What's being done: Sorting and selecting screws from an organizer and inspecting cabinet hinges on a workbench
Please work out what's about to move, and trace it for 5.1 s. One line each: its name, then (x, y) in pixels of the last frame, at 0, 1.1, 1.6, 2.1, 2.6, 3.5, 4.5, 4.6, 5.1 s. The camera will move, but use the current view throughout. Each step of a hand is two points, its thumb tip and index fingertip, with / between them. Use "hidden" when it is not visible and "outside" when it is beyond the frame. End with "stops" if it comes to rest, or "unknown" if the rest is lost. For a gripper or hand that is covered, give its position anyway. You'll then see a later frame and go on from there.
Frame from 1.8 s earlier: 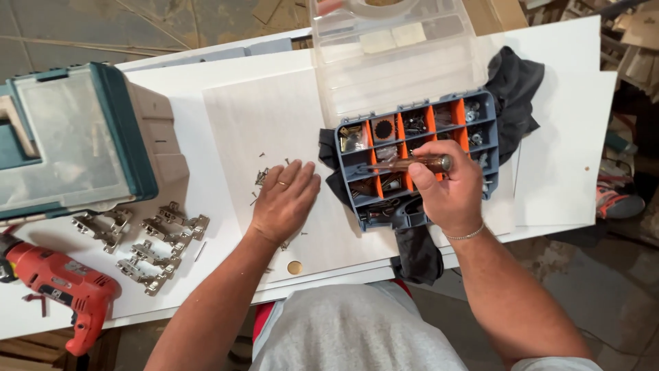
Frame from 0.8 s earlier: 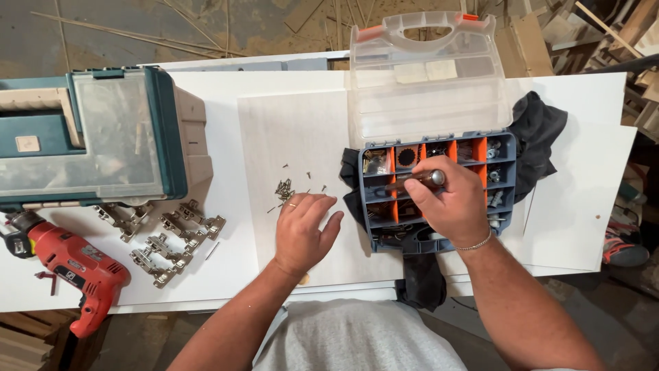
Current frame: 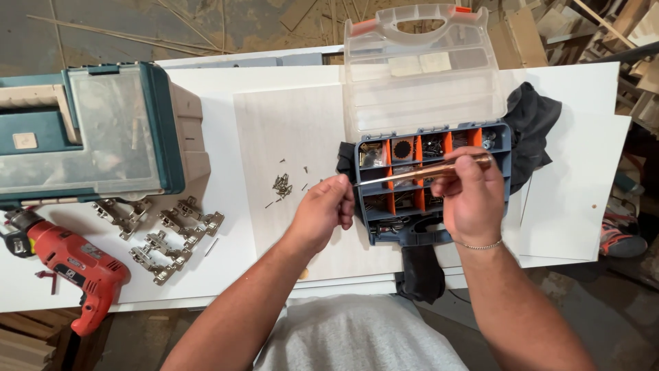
screwdriver with amber handle: (427, 171) (421, 173) (432, 188) (425, 221) (340, 275) (302, 292) (313, 307) (314, 307) (334, 275)
left hand: (342, 179)/(354, 196) (321, 185)/(346, 185) (345, 192)/(365, 187) (325, 210)/(338, 223) (273, 225)/(317, 222) (263, 263)/(294, 252) (270, 262)/(296, 269) (275, 262)/(298, 268) (297, 223)/(298, 223)
right hand: (462, 159)/(451, 158) (427, 170)/(430, 165) (470, 178)/(459, 174) (460, 214)/(447, 211) (322, 271)/(321, 259) (282, 276)/(283, 274) (292, 292)/(295, 289) (293, 293)/(296, 288) (319, 262)/(322, 259)

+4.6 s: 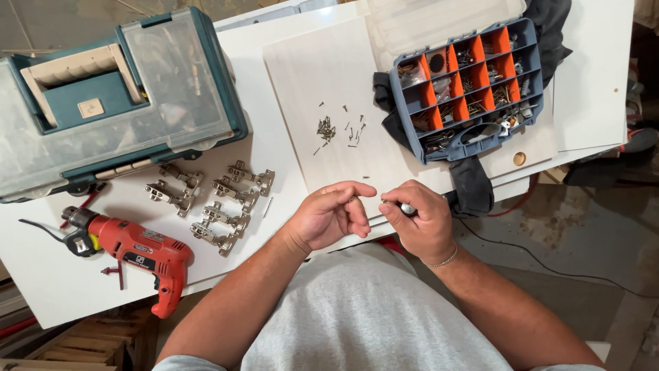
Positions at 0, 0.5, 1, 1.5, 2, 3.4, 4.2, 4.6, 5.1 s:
screwdriver with amber handle: (407, 209) (407, 192) (410, 188) (406, 204) (392, 213) (374, 219) (356, 228) (333, 227) (331, 219)
left hand: (348, 191)/(371, 191) (351, 161)/(350, 164) (349, 140)/(342, 140) (356, 170)/(360, 190) (360, 183)/(364, 199) (308, 206)/(299, 200) (302, 205)/(302, 208) (300, 205)/(300, 209) (299, 214)/(300, 218)
right hand: (382, 202)/(384, 198) (388, 184)/(390, 181) (393, 182)/(395, 180) (379, 196)/(380, 193) (366, 202)/(372, 199) (359, 215)/(361, 214) (344, 227)/(346, 225) (328, 229)/(330, 223) (337, 225)/(341, 217)

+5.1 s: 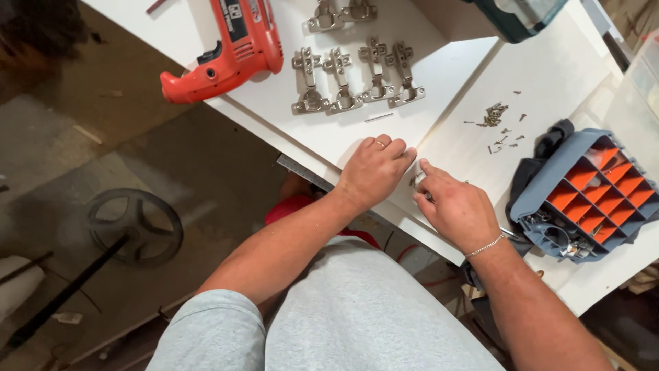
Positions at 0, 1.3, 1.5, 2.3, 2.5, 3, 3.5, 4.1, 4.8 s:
screwdriver with amber handle: (422, 190) (505, 202) stops
metal cabinet hinge: (308, 80) (308, 80) (308, 80) (308, 80) (308, 80) (308, 80) (308, 80) (311, 93) (442, 194)
left hand: (411, 157)/(405, 161) (405, 154)/(405, 153) (405, 156)/(403, 154) (393, 158)/(392, 159) (385, 155)/(383, 156) (396, 160)/(396, 159) (404, 177)/(406, 178) (315, 88)/(323, 87) (440, 217)/(438, 200)
right hand: (418, 198)/(427, 195) (471, 183)/(477, 185) (471, 180)/(481, 180) (471, 199)/(475, 195) (463, 197)/(469, 198) (469, 200)/(467, 198) (426, 186)/(425, 183) (446, 196)/(447, 192) (495, 209)/(500, 206)

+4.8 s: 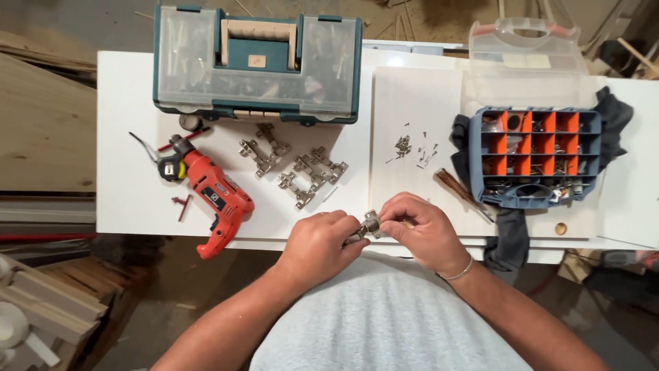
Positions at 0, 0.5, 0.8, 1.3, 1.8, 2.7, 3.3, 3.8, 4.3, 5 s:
metal cabinet hinge: (366, 227) (374, 221) (372, 221) (368, 212) (365, 211) (360, 232) (353, 235) (359, 238) (358, 227) (345, 238)
left hand: (363, 243)/(353, 234) (357, 231)/(350, 239) (357, 229)/(348, 238) (359, 225)/(359, 209) (357, 216)/(368, 202) (372, 242)/(375, 227) (370, 240)/(372, 229) (375, 239)/(380, 228) (368, 229)/(359, 215) (361, 242)/(351, 224)
right hand: (378, 223)/(381, 219) (377, 222)/(384, 214) (377, 224)/(381, 218) (374, 205)/(375, 208) (381, 206)/(377, 208) (378, 233)/(376, 232) (384, 234)/(383, 230) (375, 237)/(372, 240) (378, 234)/(373, 235) (369, 246)/(367, 245)

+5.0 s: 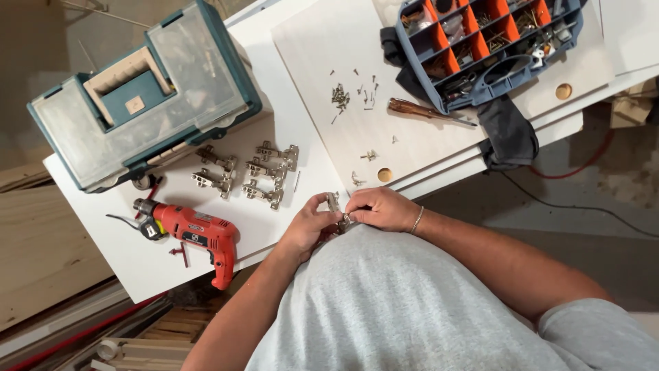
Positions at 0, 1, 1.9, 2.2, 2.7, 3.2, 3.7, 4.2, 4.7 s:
metal cabinet hinge: (337, 212) (331, 185) (327, 185) (325, 186) (340, 199) (337, 179) (328, 167) (278, 209) (278, 202)
left hand: (343, 214)/(334, 198) (346, 194)/(326, 171) (346, 192)/(320, 166) (345, 191)/(322, 167) (349, 200)/(326, 179) (341, 193)/(340, 190) (336, 195)/(334, 185) (286, 217)/(285, 214) (286, 214)/(284, 214)
right hand: (349, 216)/(347, 216) (384, 215)/(378, 213) (367, 231)/(357, 202) (367, 228)/(356, 201) (371, 209)/(359, 207) (351, 192)/(351, 198) (342, 184)/(342, 192) (349, 225)/(345, 221) (424, 143)/(419, 128)

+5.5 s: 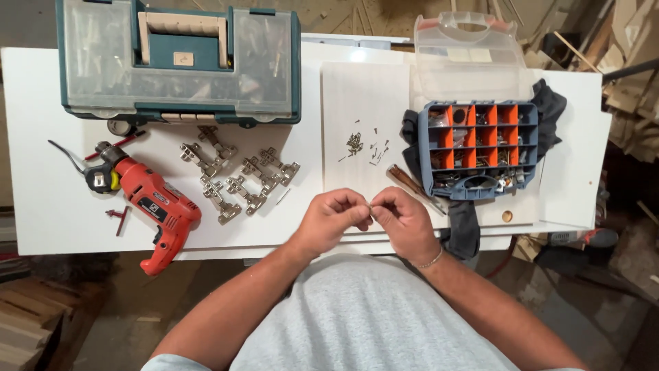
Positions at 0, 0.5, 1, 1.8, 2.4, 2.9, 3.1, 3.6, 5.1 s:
left hand: (369, 210)/(368, 208) (413, 216)/(415, 214) (370, 200)/(375, 203) (342, 99)/(348, 99) (341, 100)/(352, 99) (358, 103)/(358, 93) (345, 98)/(354, 100) (376, 111)/(381, 104) (358, 94)/(360, 98)
right hand: (373, 204)/(373, 203) (415, 213)/(411, 208) (377, 197)/(377, 194) (364, 95)/(364, 93) (381, 117)/(378, 112) (379, 129)/(384, 132) (389, 132)/(384, 130) (378, 114)/(379, 108) (369, 97)/(371, 97)

